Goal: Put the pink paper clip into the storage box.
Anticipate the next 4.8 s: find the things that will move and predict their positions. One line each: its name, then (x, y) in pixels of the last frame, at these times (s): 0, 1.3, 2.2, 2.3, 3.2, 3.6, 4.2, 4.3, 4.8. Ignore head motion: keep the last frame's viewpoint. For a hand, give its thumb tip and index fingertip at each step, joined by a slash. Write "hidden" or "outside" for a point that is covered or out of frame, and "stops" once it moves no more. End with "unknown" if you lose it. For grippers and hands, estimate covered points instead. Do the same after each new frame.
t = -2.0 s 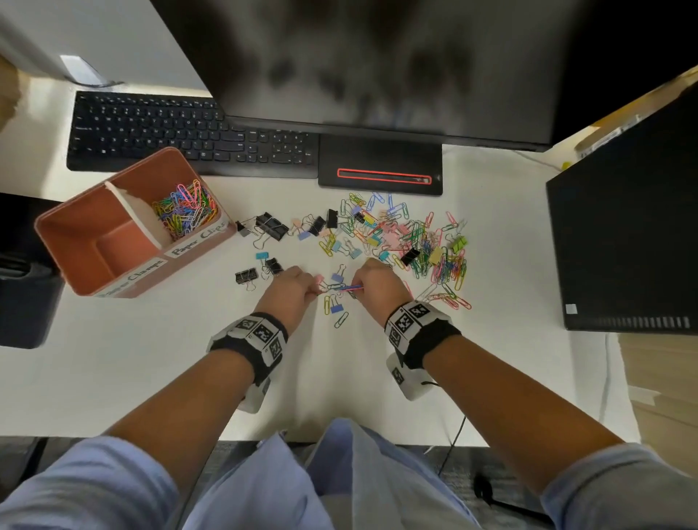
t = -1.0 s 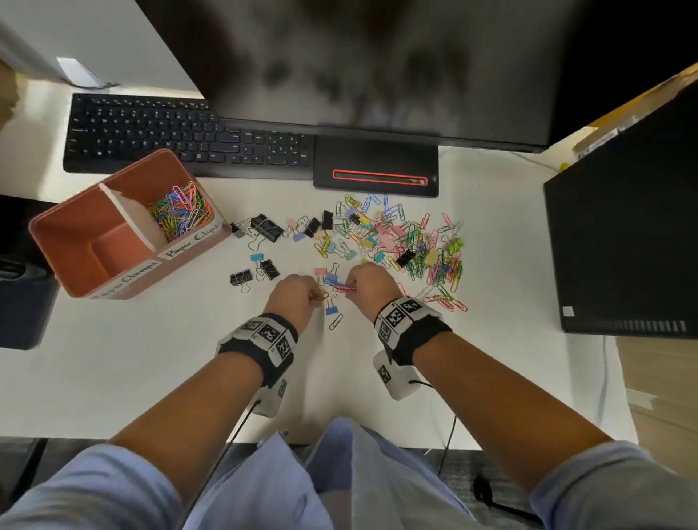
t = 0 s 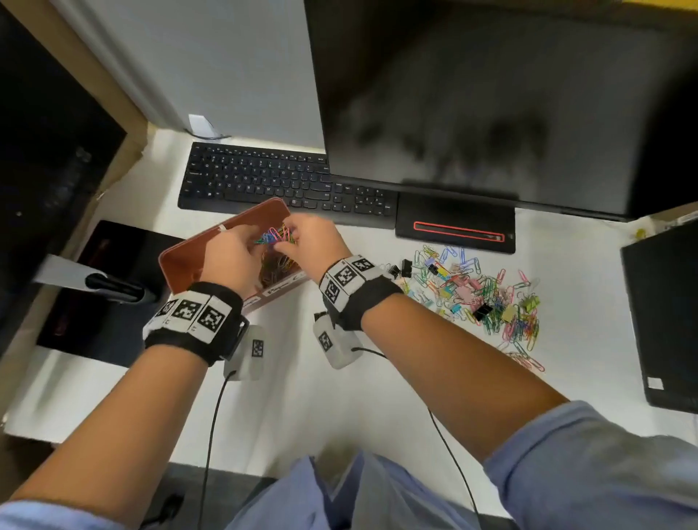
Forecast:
bunch of pink paper clips: (523, 360) (523, 360) (508, 357) (508, 356) (472, 361) (469, 363) (455, 341) (453, 341) (449, 344)
small blue binder clip: hidden (408, 324) (417, 319) (416, 318) (371, 332) stops
yellow paper clip: hidden hidden hidden hidden (407, 296) (407, 296) (406, 290) (405, 289) (395, 287)
left hand: (259, 245)/(256, 228) (406, 359)/(413, 340) (416, 334)/(410, 335) (416, 336)/(413, 336) (412, 369)/(412, 362) (406, 322)/(408, 318) (398, 293)/(400, 291) (395, 292)/(400, 292) (393, 291)/(390, 290)
right hand: (277, 244)/(284, 224) (459, 341)/(457, 332) (517, 372)/(526, 375) (519, 376)/(526, 378) (480, 362)/(482, 362) (482, 366)/(475, 361) (470, 343)/(460, 339) (468, 341)/(457, 338) (460, 344)/(455, 341)

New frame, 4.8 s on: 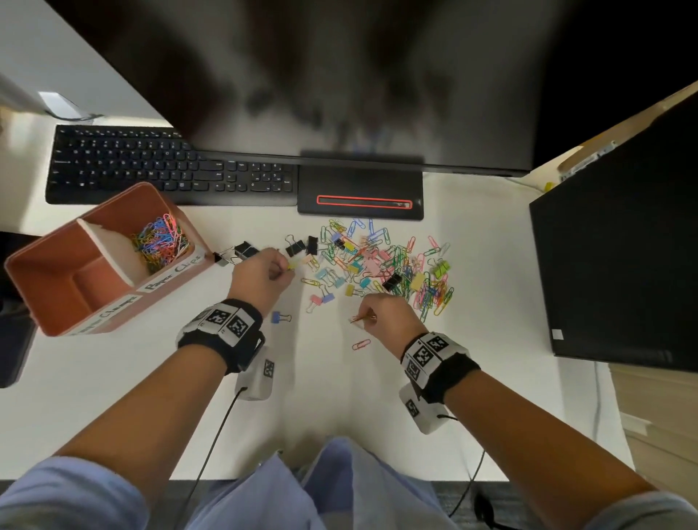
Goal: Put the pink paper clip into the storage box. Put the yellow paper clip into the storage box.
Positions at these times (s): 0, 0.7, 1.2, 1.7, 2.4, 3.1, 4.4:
bunch of pink paper clips: (358, 319) (137, 220) hidden hidden hidden hidden hidden
pink paper clip: (361, 344) (358, 345) (356, 346) (355, 346) (372, 322) (347, 328) hidden
left hand: (290, 272)/(285, 271) (122, 230)/(133, 216) (263, 297)/(271, 288) (267, 297)/(270, 299) (307, 283)/(308, 280) (222, 365)/(229, 361) (257, 240)/(259, 237)
right hand: (366, 318)/(362, 316) (140, 230)/(147, 215) (356, 357)/(357, 337) (354, 347)/(356, 345) (376, 324)/(376, 325) (350, 331)/(348, 325) (328, 260)/(328, 260)

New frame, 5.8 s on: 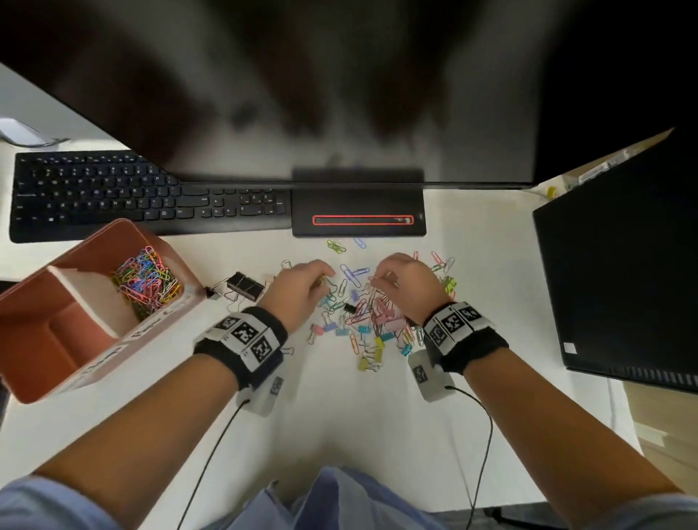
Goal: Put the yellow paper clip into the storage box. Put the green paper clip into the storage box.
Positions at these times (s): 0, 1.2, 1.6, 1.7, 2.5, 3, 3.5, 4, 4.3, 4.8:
bunch of blue and white paper clips: (353, 273) (359, 289) (358, 277) (329, 275) hidden hidden hidden hidden hidden hidden
green paper clip: (328, 283) (341, 296) (320, 284) (267, 261) hidden hidden hidden hidden hidden hidden
yellow-green paper clips: (336, 246) (336, 246) (336, 246) (336, 246) (336, 246) (336, 246) (347, 284) (354, 281) hidden hidden
black binder clip: hidden (319, 267) (319, 267) (319, 267) (319, 267) (298, 267) (276, 267) (275, 253) (278, 250) (277, 243)
left hand: (325, 285)/(332, 272) (328, 311)/(331, 295) (312, 284)/(316, 277) (263, 265)/(265, 260) (220, 266)/(228, 250) (303, 279)/(329, 253) (277, 280)/(278, 254) (291, 276)/(293, 270) (285, 276)/(292, 279) (308, 279)/(314, 279)
right hand: (373, 282)/(376, 282) (367, 288)/(365, 284) (362, 280)/(358, 277) (329, 277)/(325, 274) (331, 268)/(324, 253) (345, 277)/(339, 248) (349, 287)/(349, 267) (357, 280)/(353, 274) (357, 275)/(351, 273) (368, 277)/(353, 264)

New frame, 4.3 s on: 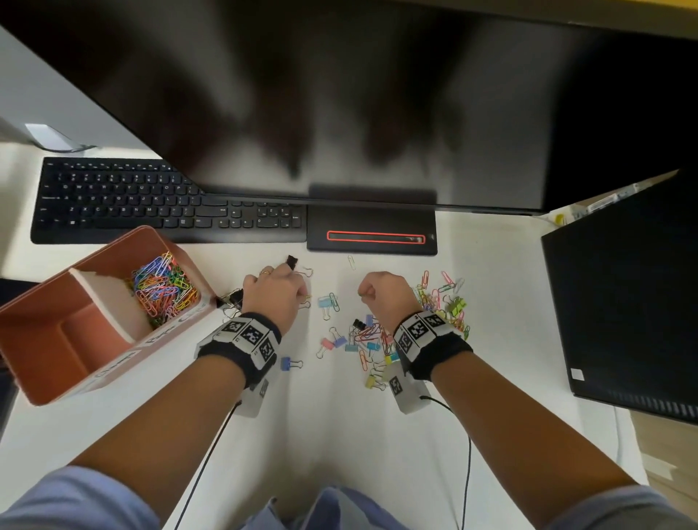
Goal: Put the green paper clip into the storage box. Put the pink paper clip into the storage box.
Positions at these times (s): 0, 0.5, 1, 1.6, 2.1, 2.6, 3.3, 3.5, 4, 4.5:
pink paper clip: hidden hidden hidden hidden hidden hidden hidden hidden (366, 326) (352, 306)
left hand: (298, 288)/(304, 292) (320, 293)/(326, 293) (327, 301)/(336, 297) (307, 284)/(310, 287) (115, 280)/(128, 263) (296, 337)/(308, 330) (370, 347)/(368, 319) (371, 347)/(373, 318) (361, 335)/(368, 325) (348, 313)/(353, 306)
right hand: (368, 291)/(362, 289) (379, 294)/(365, 280) (373, 287)/(370, 283) (374, 295)/(367, 291) (146, 291)/(145, 271) (393, 359)/(382, 349) (437, 349)/(432, 316) (453, 348)/(450, 311) (433, 339)/(424, 316) (437, 323)/(434, 323)

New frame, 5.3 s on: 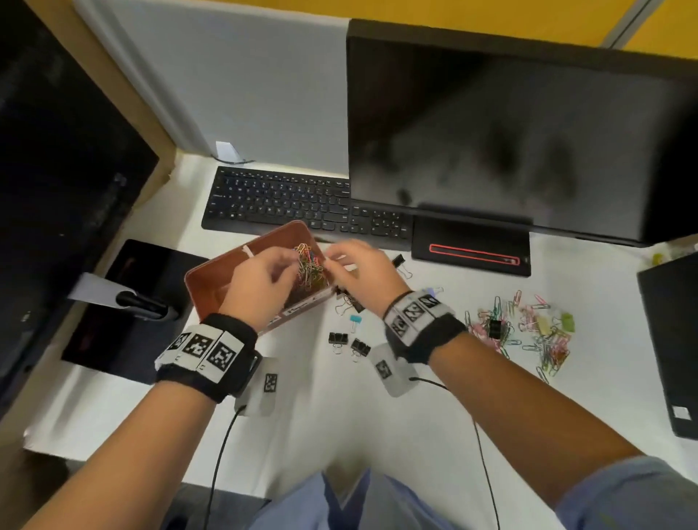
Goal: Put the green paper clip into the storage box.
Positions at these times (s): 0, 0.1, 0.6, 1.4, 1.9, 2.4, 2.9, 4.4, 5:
left hand: (294, 267)/(300, 256) (319, 276)/(325, 267) (453, 355)/(454, 337) (450, 334)/(448, 335) (430, 328)/(437, 325) (477, 333)/(473, 318) (474, 328)/(463, 316) (327, 261)/(335, 268) (464, 371)/(457, 337)
right hand: (328, 264)/(324, 256) (378, 277)/(371, 276) (488, 383)/(479, 350) (516, 352)/(512, 332) (509, 363)/(511, 329) (525, 349)/(513, 340) (530, 348)/(513, 341) (431, 299)/(422, 289) (535, 392)/(537, 353)

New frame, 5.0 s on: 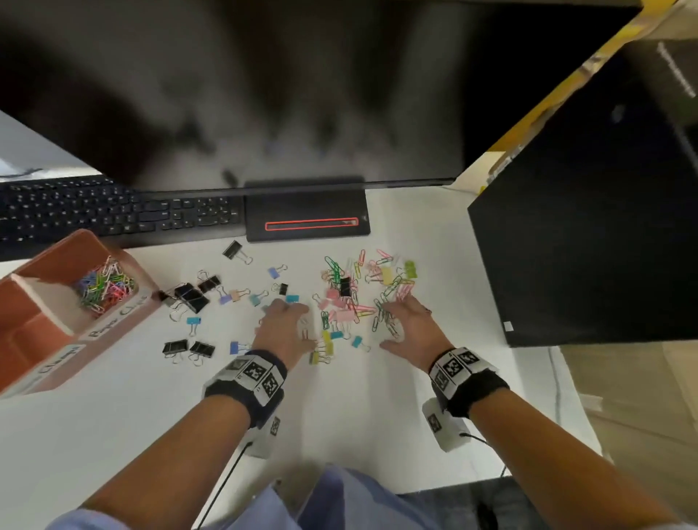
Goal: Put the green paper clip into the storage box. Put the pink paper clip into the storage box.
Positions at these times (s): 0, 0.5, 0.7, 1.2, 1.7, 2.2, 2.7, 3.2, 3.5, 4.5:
bunch of green and orange paper clips: hidden hidden (308, 319) (313, 322) (330, 311) (318, 310) (103, 264) hidden hidden hidden
bunch of dark green and white paper clips: (383, 316) (369, 311) (367, 308) (368, 302) (375, 299) (386, 299) (187, 269) hidden hidden hidden
left hand: (313, 344)/(306, 311) (301, 331)/(302, 317) (297, 321)/(302, 312) (312, 323)/(310, 320) (331, 315)/(324, 318) (318, 320)/(320, 316) (116, 268)/(109, 267) (19, 279)/(29, 276) (103, 323)/(105, 324) (178, 348)/(181, 348)
right hand: (382, 344)/(383, 306) (368, 324)/(364, 303) (369, 314)/(362, 301) (369, 309)/(367, 294) (380, 306)/(375, 293) (386, 307)/(382, 295) (194, 275)/(188, 270) (101, 248)/(98, 245) (239, 296)/(237, 288) (360, 320)/(364, 289)

